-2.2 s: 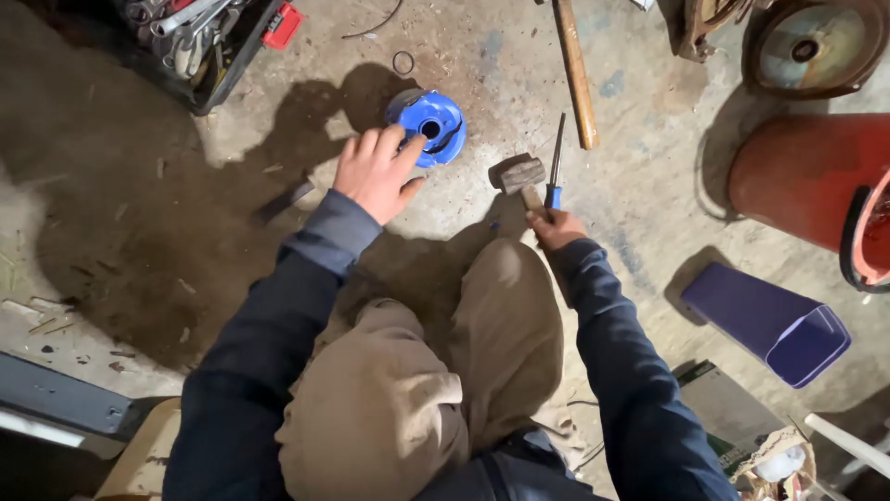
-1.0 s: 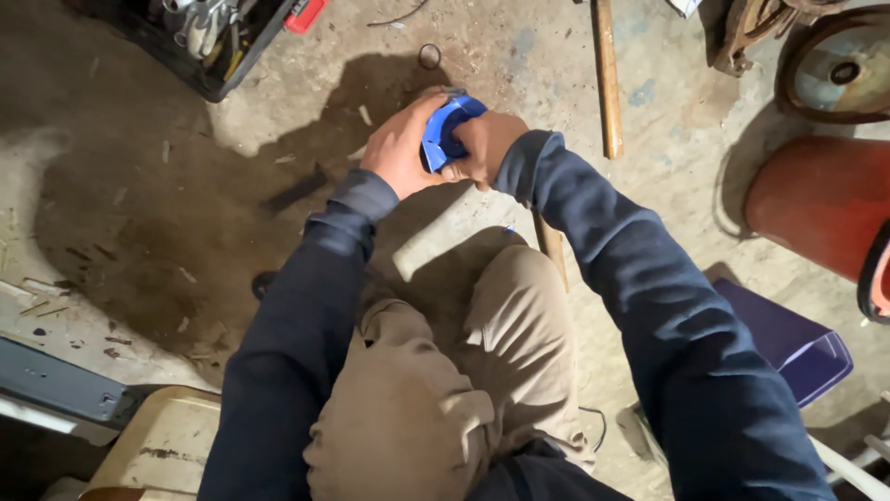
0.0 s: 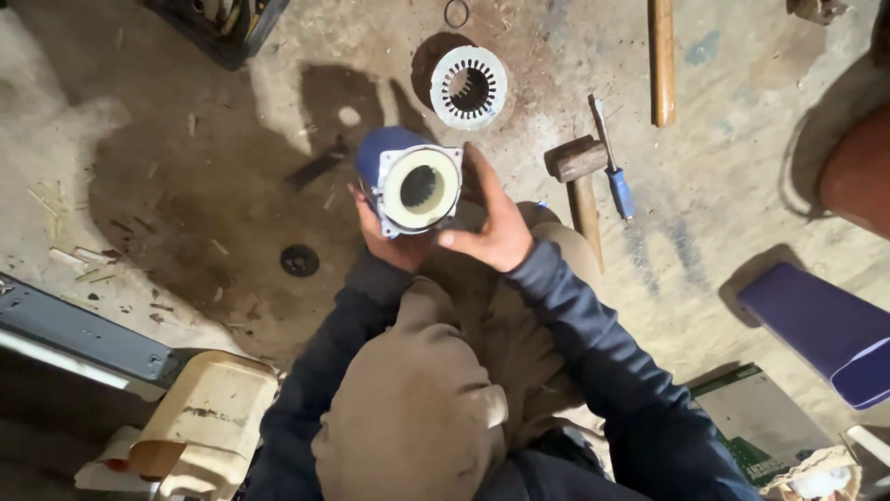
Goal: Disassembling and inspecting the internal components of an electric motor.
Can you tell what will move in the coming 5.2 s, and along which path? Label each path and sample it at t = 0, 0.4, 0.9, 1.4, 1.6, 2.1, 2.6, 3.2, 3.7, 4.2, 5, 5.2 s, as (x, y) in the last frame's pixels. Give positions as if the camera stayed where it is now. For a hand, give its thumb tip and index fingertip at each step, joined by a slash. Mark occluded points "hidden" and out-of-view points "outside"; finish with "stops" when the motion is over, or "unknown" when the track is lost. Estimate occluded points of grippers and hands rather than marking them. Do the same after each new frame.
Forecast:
blue motor housing: (409, 178) (394, 195) (398, 235) (385, 246) (406, 259) (404, 254) (388, 258) (380, 264) (404, 273) (392, 262) (401, 290) (406, 300)
short sledgehammer with wooden handle: (583, 198) (583, 198) (583, 198) (583, 198) (583, 198) (571, 197) (632, 308) (413, 357) (357, 380) (458, 360) (367, 350) (419, 331)
left hand: (349, 184)/(406, 155) (377, 201)/(415, 183) (347, 220)/(360, 181) (396, 284)/(371, 212) (413, 302)/(389, 224) (417, 285)/(380, 214) (406, 284)/(361, 222) (403, 292)/(359, 231) (410, 300)/(375, 236) (411, 284)/(359, 227) (414, 325)/(388, 252) (400, 330)/(395, 264)
right hand: (441, 242)/(472, 148) (392, 251)/(428, 142) (404, 278)/(423, 196) (422, 284)/(425, 211) (521, 212)/(535, 172) (586, 182)/(591, 151) (719, 300)/(830, 258) (529, 315)/(582, 306) (517, 352)/(505, 352) (591, 377)/(600, 385) (469, 310)/(481, 298) (479, 310)/(495, 293)

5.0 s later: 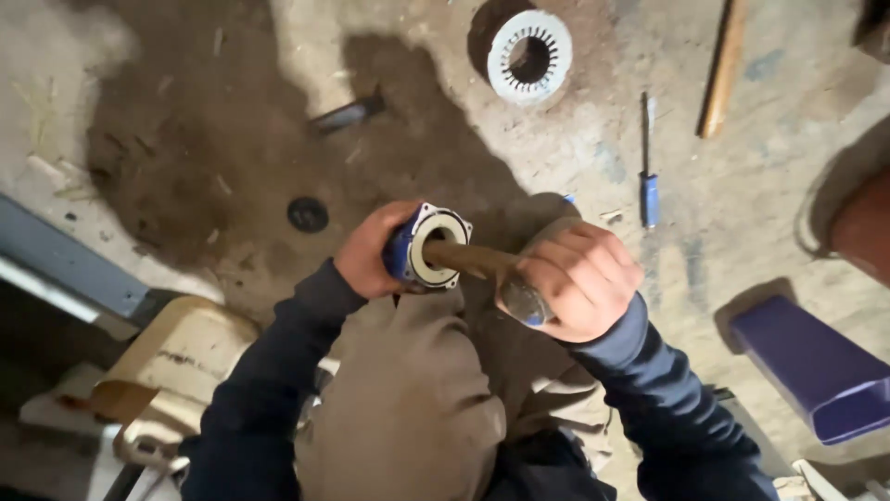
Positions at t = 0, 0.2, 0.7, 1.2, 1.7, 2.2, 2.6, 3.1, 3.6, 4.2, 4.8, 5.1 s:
blue motor housing: (424, 246) (417, 262) (408, 269) (407, 269) (413, 272) (400, 269) (388, 235) (465, 193) (478, 199) (451, 216) (408, 201) (448, 190)
short sledgehammer with wooden handle: (487, 264) (499, 274) (538, 253) (500, 249) (496, 257) (516, 262) (621, 225) (618, 185) (578, 198) (535, 214) (617, 167) (545, 174)
left hand: (426, 287)/(415, 205) (405, 293)/(410, 223) (407, 212)/(428, 245) (399, 223)/(419, 246) (411, 231)/(420, 242) (418, 230)/(425, 242) (389, 197)/(389, 194) (482, 165)/(482, 151) (490, 177)/(496, 163) (466, 181)/(469, 177) (406, 123)/(404, 149) (417, 145)/(440, 162)
right hand: (509, 273)/(530, 260) (510, 278)/(534, 261) (535, 286)/(566, 258) (495, 274)/(518, 254) (498, 278)/(501, 275) (508, 294)/(525, 270) (644, 253)/(683, 220) (600, 234)/(637, 213) (562, 247)/(603, 220) (545, 244)/(576, 226) (640, 208)/(630, 210) (606, 194)/(604, 204)

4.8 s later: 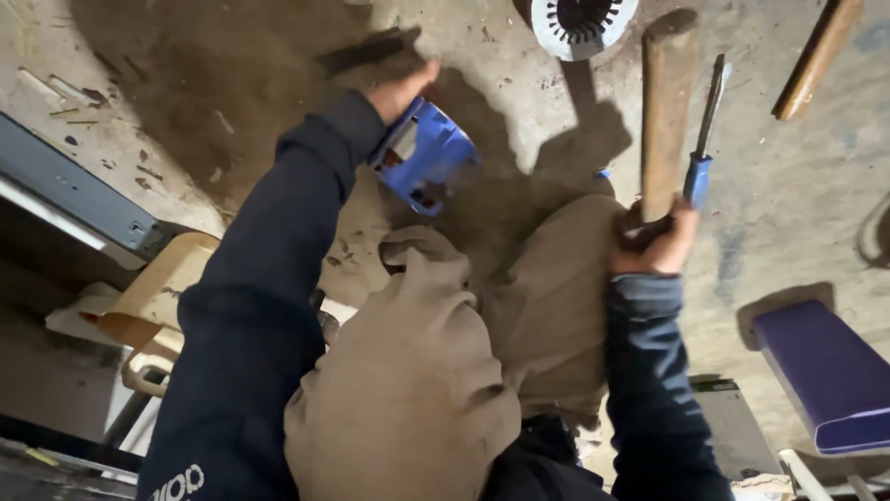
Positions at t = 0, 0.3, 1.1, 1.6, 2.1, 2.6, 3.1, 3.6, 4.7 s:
blue motor housing: (424, 156) (469, 148) (495, 118) (462, 131) (474, 135) (490, 104) (490, 105) (483, 112) (485, 102)
short sledgehammer with wooden handle: (663, 153) (577, 152) (642, 115) (669, 58) stops
blue-handled flathead screwdriver: (704, 142) (704, 142) (704, 142) (704, 142) (722, 142) (592, 202) (583, 186) (561, 190) (570, 172)
left hand: (430, 67)/(426, 96) (440, 94)/(464, 115) (440, 87)/(445, 146) (424, 99)/(406, 107) (471, 180)/(462, 98) (475, 153)/(480, 60) (487, 155)/(472, 62) (485, 152)/(473, 74) (487, 139)/(475, 63)
right hand: (680, 200)/(669, 199) (644, 179)/(640, 190) (684, 166)/(670, 188) (712, 137)/(723, 125) (694, 172)/(714, 165) (618, 233)/(636, 208) (616, 213)/(629, 194) (598, 218)/(612, 203) (578, 193)/(607, 188)

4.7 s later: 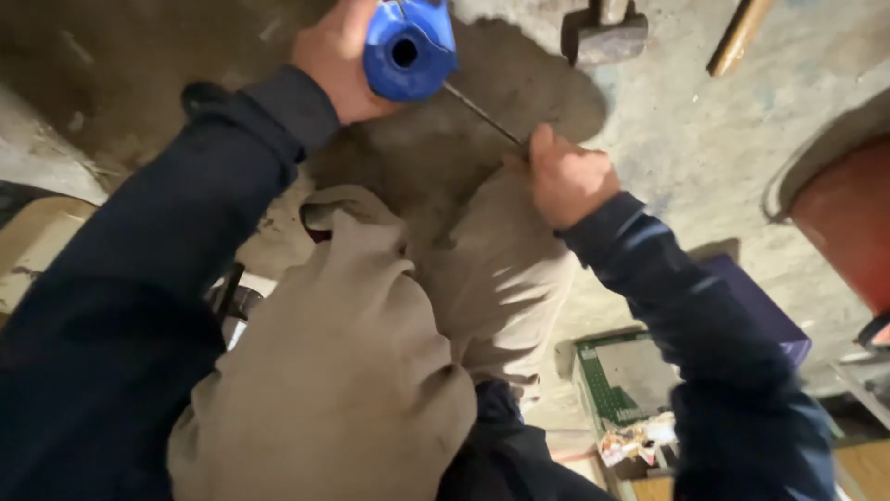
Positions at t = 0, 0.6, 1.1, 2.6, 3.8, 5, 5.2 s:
blue motor housing: (410, 47) (405, 46) (406, 47) (386, 31) (419, 82) (384, 50) (384, 53)
blue-handled flathead screwdriver: (506, 132) (476, 137) (478, 145) (527, 99) stops
round blue motor end cap: hidden hidden hidden (391, 56) (409, 98) (496, 89) (496, 89)
left hand: (415, 94)/outside (408, 85)/outside (411, 91)/outside (399, 86)/outside (399, 129)/(452, 19) (368, 66)/outside (363, 73)/outside
right hand: (514, 158)/(544, 152) (482, 161)/(516, 155) (483, 171)/(512, 164) (384, 41)/(433, 63) (407, 89)/(438, 58) (376, 97)/(433, 35) (390, 89)/(433, 32)

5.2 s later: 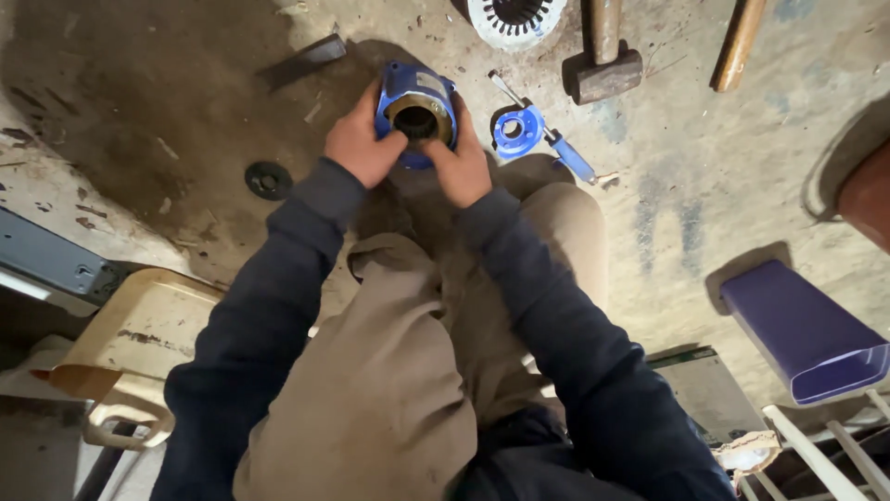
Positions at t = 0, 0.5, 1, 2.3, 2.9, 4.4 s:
blue motor housing: (416, 114) (434, 143) (429, 156) (421, 154) (417, 143) (391, 121)
left hand: (400, 134)/(381, 76) (414, 169)/(397, 102) (410, 182)/(393, 118) (407, 180)/(380, 109) (404, 146)/(375, 106) (393, 132)/(379, 79)
right hand: (423, 144)/(457, 91) (445, 185)/(476, 102) (446, 200)/(471, 122) (437, 161)/(457, 117) (435, 142)/(450, 104) (383, 115)/(393, 84)

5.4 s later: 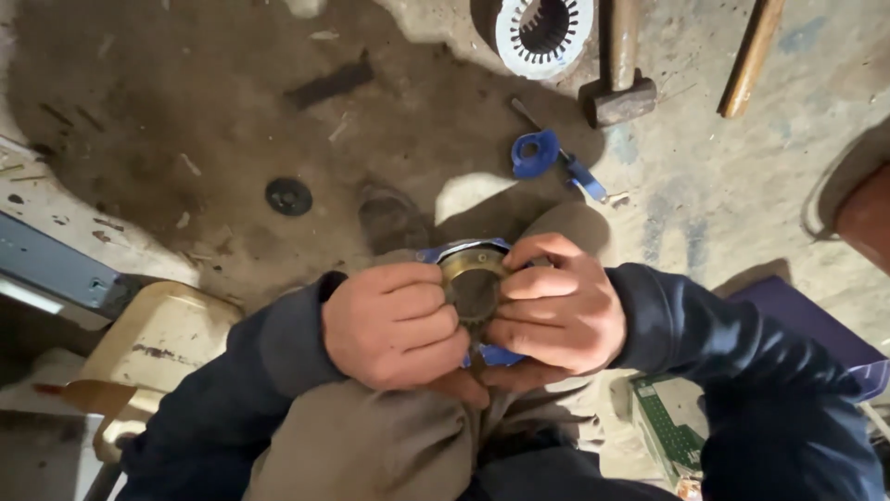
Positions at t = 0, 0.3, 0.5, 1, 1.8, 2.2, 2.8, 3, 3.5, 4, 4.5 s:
blue motor housing: (473, 296) (464, 274) (457, 251) (378, 192) (379, 218) (398, 222) (392, 184) (403, 187) (415, 158) (627, 230) hidden
left hand: (482, 381)/(452, 336) (471, 357)/(442, 311) (462, 332)/(444, 235) (382, 199)/(337, 140) (353, 211)/(339, 176) (375, 246)/(345, 174) (346, 160)/(384, 152) (339, 164)/(384, 172) (341, 138)/(379, 139) (545, 232)/(500, 238) unknown
right hand: (484, 362)/(496, 328) (466, 334)/(476, 304) (457, 296)/(476, 277) (382, 226)/(412, 146) (380, 230)/(391, 156) (404, 260)/(413, 157) (413, 150)/(391, 156) (419, 142)/(384, 168) (463, 111)/(406, 140) (740, 110)/(577, 152) unknown

